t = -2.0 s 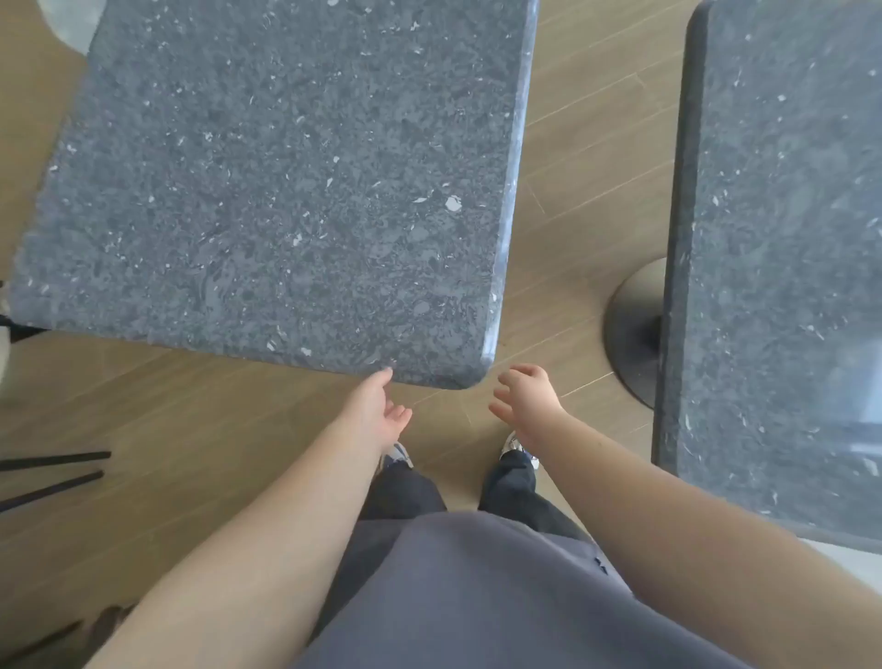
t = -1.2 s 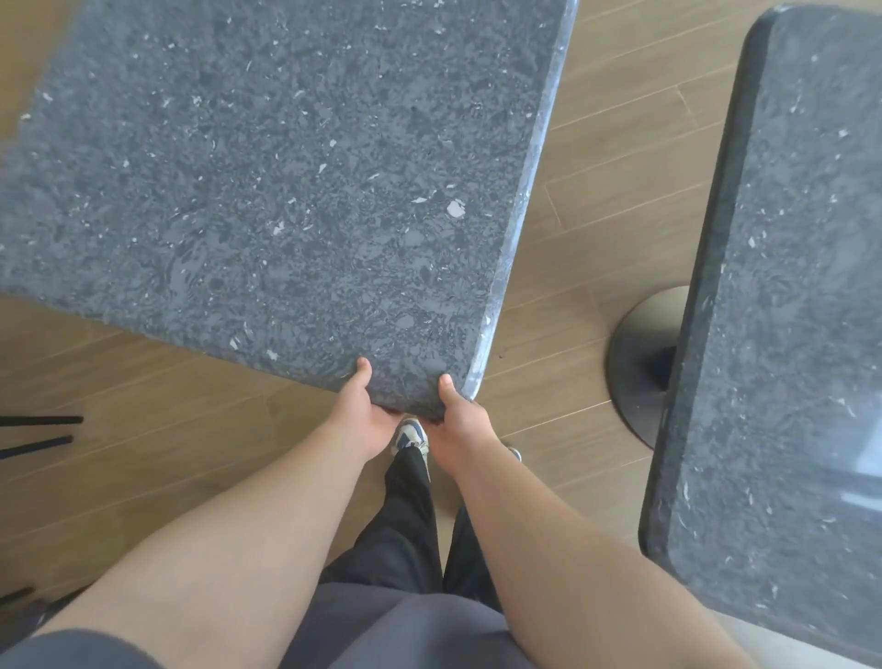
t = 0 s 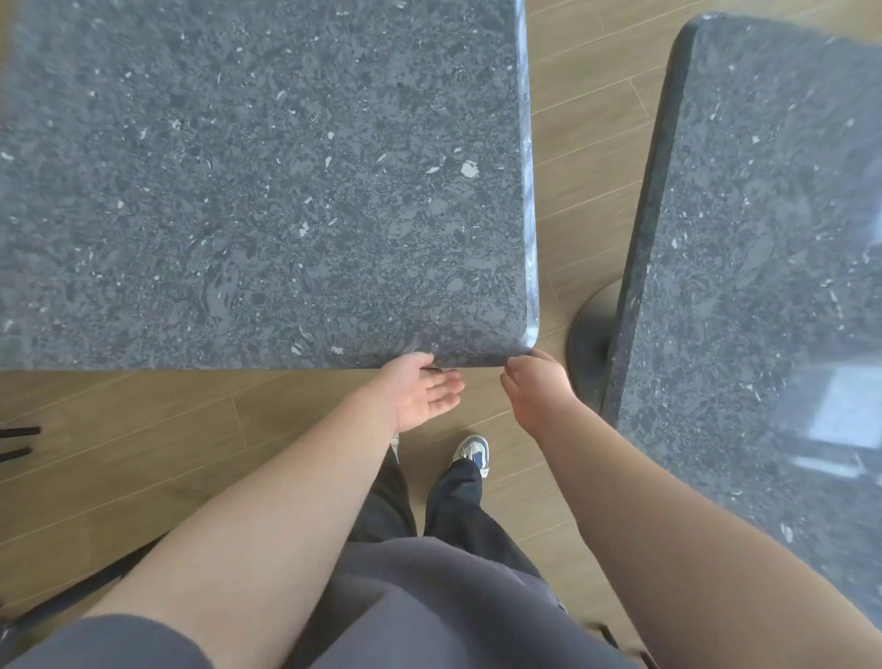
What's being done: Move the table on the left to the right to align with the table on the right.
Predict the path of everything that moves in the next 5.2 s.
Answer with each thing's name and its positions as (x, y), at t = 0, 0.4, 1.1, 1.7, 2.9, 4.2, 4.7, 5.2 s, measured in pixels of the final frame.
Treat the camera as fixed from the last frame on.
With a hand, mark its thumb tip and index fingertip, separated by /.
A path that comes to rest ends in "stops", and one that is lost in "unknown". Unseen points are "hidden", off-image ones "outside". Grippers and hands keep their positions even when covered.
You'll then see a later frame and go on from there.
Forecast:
dark gray speckled square table: (276, 131) (292, 115) stops
left hand: (431, 360)/(444, 366) (273, 364)/(286, 354) outside outside outside outside outside outside
right hand: (509, 369)/(511, 363) (417, 355)/(403, 330) outside outside outside outside outside outside

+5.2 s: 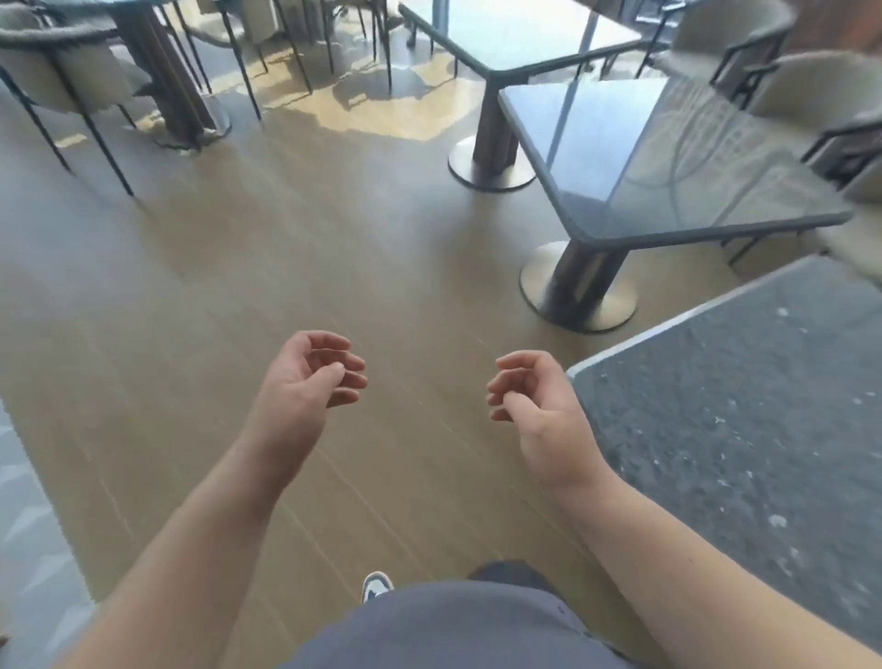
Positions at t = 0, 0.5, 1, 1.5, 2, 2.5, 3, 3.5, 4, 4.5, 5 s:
dark gray speckled square table: (772, 455) (772, 455) (772, 455) (772, 455) (772, 455) (798, 450) (819, 430) (778, 413) (790, 431) (775, 436) (763, 421)
left hand: (330, 370)/(345, 349) (499, 230)/(516, 219) (584, 192)/(602, 188) (617, 243)/(625, 243) (601, 363)/(587, 372) (605, 380)/(591, 391) (605, 367)/(591, 377) (597, 294)/(582, 302) (591, 285)/(576, 302) (591, 293)/(581, 310) (596, 278)/(581, 289)
right hand: (511, 400)/(501, 370) (603, 325)/(607, 300) (656, 266)/(666, 244) (606, 336)/(629, 330) (581, 409)/(576, 420) (604, 413)/(596, 418) (607, 395)/(594, 398) (584, 311)/(578, 319) (596, 355)/(589, 358) (615, 370)/(600, 370) (612, 353)/(598, 350)

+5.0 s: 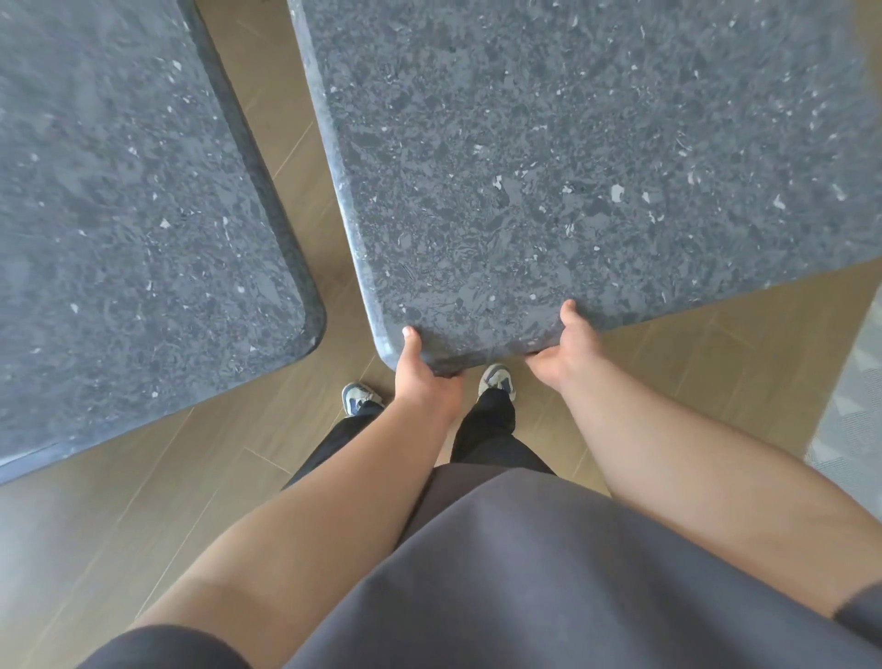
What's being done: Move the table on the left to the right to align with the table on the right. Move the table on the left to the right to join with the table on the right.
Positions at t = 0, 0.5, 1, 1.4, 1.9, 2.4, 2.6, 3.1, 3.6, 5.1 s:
dark gray speckled square table: (579, 103) (573, 89) (576, 87) (577, 82) outside stops
left hand: (421, 318)/(436, 340) (379, 307)/(391, 330) (374, 305)/(394, 325) (432, 355)/(427, 344) (544, 419)/(541, 398) outside outside outside outside outside
right hand: (560, 297)/(536, 311) (523, 295)/(501, 310) (519, 298)/(494, 320) (533, 305)/(515, 336) (791, 354)/(746, 343) outside outside outside outside outside

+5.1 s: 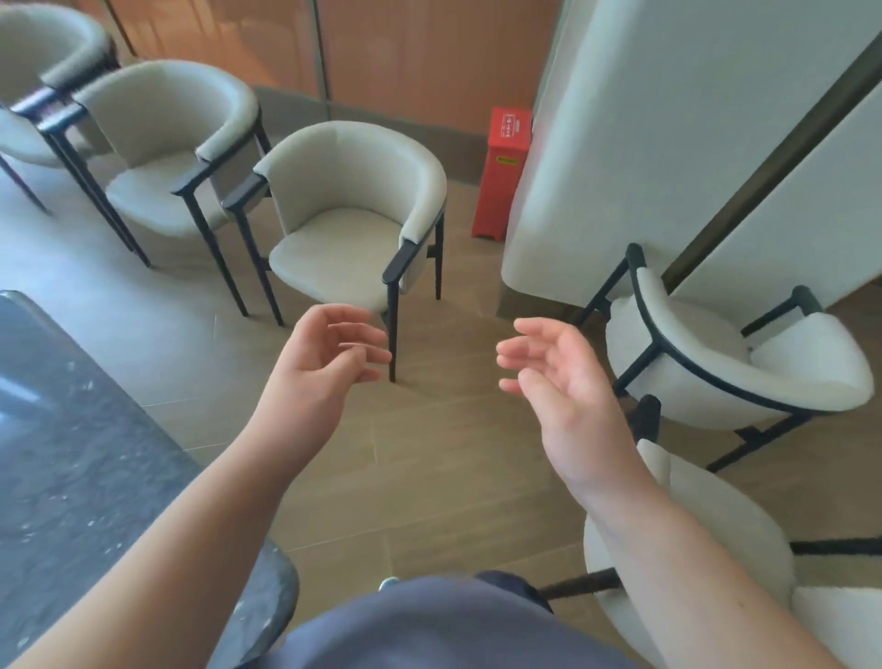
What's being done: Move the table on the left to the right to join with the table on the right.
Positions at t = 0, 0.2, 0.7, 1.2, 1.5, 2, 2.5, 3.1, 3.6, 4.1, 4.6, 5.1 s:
dark gray speckled square table: (69, 497) (69, 497) (69, 497) (69, 497) (69, 497) (69, 497) (69, 497) outside outside outside outside outside
left hand: (355, 352)/(366, 323) (318, 290)/(329, 262) (222, 247)/(214, 219) (17, 214)/outside outside outside (31, 303)/(73, 319) (9, 355)/(29, 355) (2, 353)/(27, 352) outside outside outside/(14, 375)
right hand: (529, 377)/(515, 332) (478, 278)/(461, 244) (331, 164)/(306, 145) (120, 128)/(85, 116) (12, 102)/outside outside outside/(8, 288) outside/(12, 327) outside/(4, 321) outside outside outside

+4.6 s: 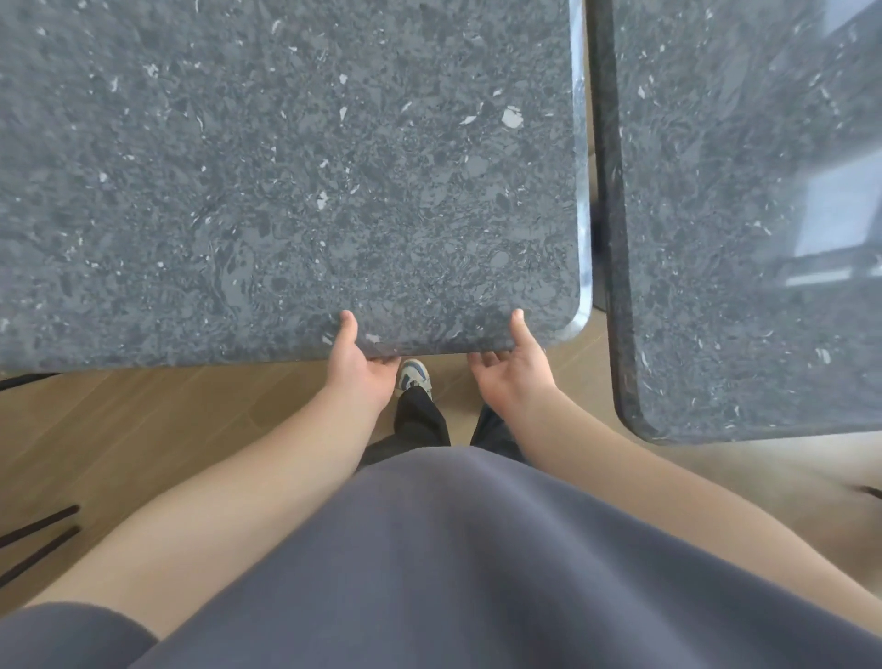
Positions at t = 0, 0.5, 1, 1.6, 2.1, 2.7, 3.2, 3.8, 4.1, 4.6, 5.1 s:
dark gray speckled square table: (283, 110) (282, 102) (295, 86) (252, 69) (225, 79) (236, 86) (229, 91) (234, 131) (227, 125) (232, 141) (237, 165)
left hand: (357, 305)/(378, 317) (348, 303)/(367, 319) (364, 296)/(380, 314) (314, 325)/(328, 337) (192, 335)/(225, 351) (172, 323)/(200, 324) (175, 319)/(200, 326) (182, 356)/(204, 362) (184, 369)/(210, 367) (182, 367)/(210, 365) (188, 392)/(210, 391)
right hand: (508, 307)/(497, 320) (500, 302)/(491, 318) (521, 292)/(511, 310) (525, 298)/(512, 308) (427, 324)/(418, 334) (416, 299)/(406, 297) (415, 307)/(402, 308) (423, 343)/(408, 339) (429, 354)/(409, 350) (422, 352)/(406, 350) (429, 379)/(411, 375)

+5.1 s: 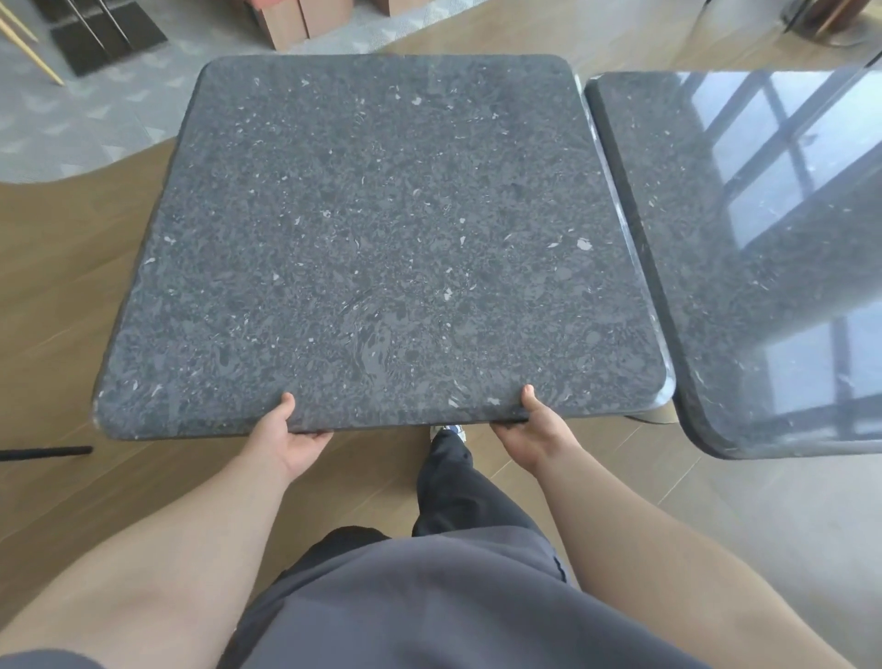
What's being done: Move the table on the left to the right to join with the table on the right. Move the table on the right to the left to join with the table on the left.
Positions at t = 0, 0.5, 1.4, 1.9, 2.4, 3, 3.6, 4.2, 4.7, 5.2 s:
dark gray speckled square table: (386, 218) (385, 220) (384, 217) (382, 229) (382, 237) (380, 251) (378, 260) (380, 273) stops
left hand: (299, 391)/(313, 398) (297, 390)/(313, 398) (298, 392)/(312, 399) (297, 399)/(306, 403) (291, 425)/(309, 431) (291, 442)/(302, 447) (293, 451)/(304, 456) (325, 435)/(343, 427) (526, 350)/(548, 342) (685, 261)/(711, 239)
right hand: (518, 384)/(497, 388) (519, 384)/(499, 386) (517, 385)/(497, 391) (517, 393)/(499, 399) (521, 417)/(499, 422) (523, 434)/(501, 442) (522, 464)/(509, 461) (594, 485)/(580, 465) (777, 425)/(766, 405) outside

